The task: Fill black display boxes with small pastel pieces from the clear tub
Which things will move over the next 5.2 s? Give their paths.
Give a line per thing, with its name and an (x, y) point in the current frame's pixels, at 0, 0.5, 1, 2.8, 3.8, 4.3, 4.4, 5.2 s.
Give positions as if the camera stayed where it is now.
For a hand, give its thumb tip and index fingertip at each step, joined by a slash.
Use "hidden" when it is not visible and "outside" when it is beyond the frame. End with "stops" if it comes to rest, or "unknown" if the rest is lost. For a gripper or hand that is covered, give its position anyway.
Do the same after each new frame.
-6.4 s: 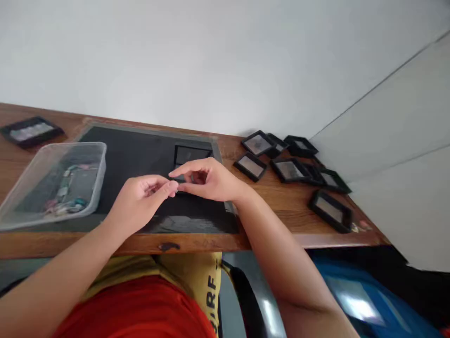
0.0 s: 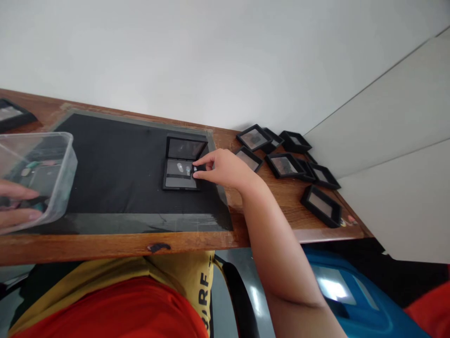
small blue-green press-on nail: hidden hidden hidden hidden hidden hidden (163, 174) (176, 170)
right hand: (194, 175)/(193, 167) (193, 177)/(191, 166) (179, 182)/(171, 165) (172, 170)/(172, 163) (179, 159)/(180, 157) (172, 171)/(167, 169) (171, 177)/(163, 172) (174, 176)/(171, 166)

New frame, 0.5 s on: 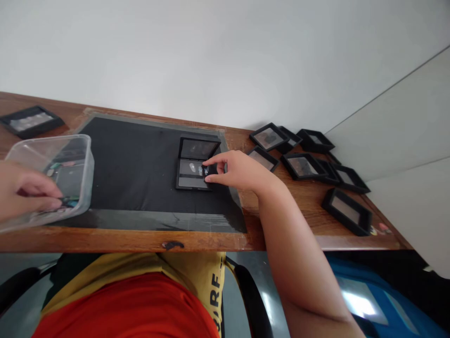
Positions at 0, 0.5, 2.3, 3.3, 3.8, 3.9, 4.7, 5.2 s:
small blue-green press-on nail: hidden hidden hidden hidden hidden (177, 175) (189, 171) (187, 172)
right hand: (205, 179)/(203, 167) (194, 183)/(185, 167) (185, 171)/(185, 164) (192, 161)/(192, 158) (187, 172)/(181, 170) (186, 178)/(178, 173) (188, 178)/(185, 167) (200, 182)/(200, 176)

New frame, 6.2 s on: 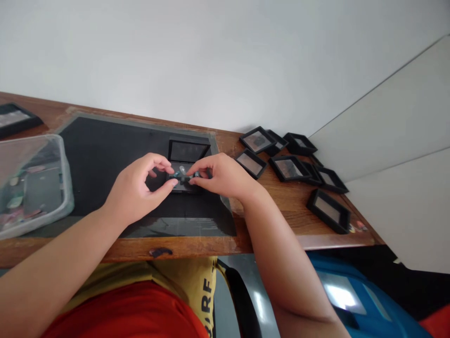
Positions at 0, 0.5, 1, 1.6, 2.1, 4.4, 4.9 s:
left hand: (172, 178)/(170, 170) (165, 176)/(166, 174) (163, 174)/(164, 176) (160, 168)/(158, 163) (162, 172)/(162, 168) (70, 185)/(63, 183) unknown
right hand: (193, 180)/(189, 178) (188, 174)/(181, 173) (183, 176)/(176, 174) (188, 177)/(188, 177) (195, 185)/(190, 186) (197, 170)/(195, 166) (197, 171)/(196, 166)

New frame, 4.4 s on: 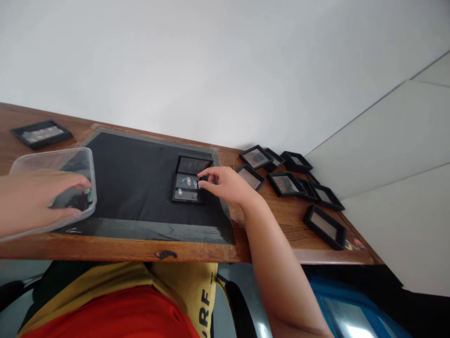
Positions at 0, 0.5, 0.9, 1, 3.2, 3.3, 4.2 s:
green press-on nail: hidden hidden hidden (143, 207) (192, 184) stops
right hand: (200, 183)/(198, 179) (200, 183)/(199, 179) (196, 183)/(193, 174) (190, 192)/(188, 179) (195, 185)/(194, 176) (196, 183)/(194, 176) (191, 188)/(190, 176)

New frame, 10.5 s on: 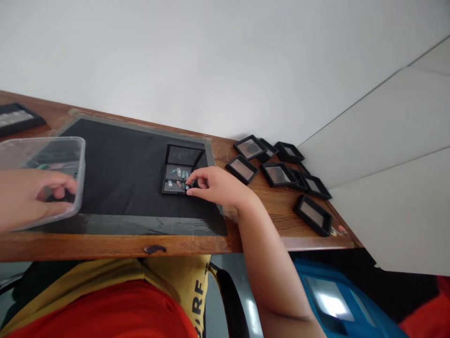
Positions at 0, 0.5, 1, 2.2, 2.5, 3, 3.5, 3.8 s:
grey-green press-on nail: hidden hidden (143, 195) (167, 196) (166, 197) (166, 198) (165, 195) (196, 172)
right hand: (189, 192)/(189, 187) (191, 191)/(192, 183) (200, 176)/(193, 173) (167, 207)/(166, 198) (165, 210)/(164, 197) (164, 210)/(167, 197) (163, 206)/(165, 194) (192, 177)/(197, 173)

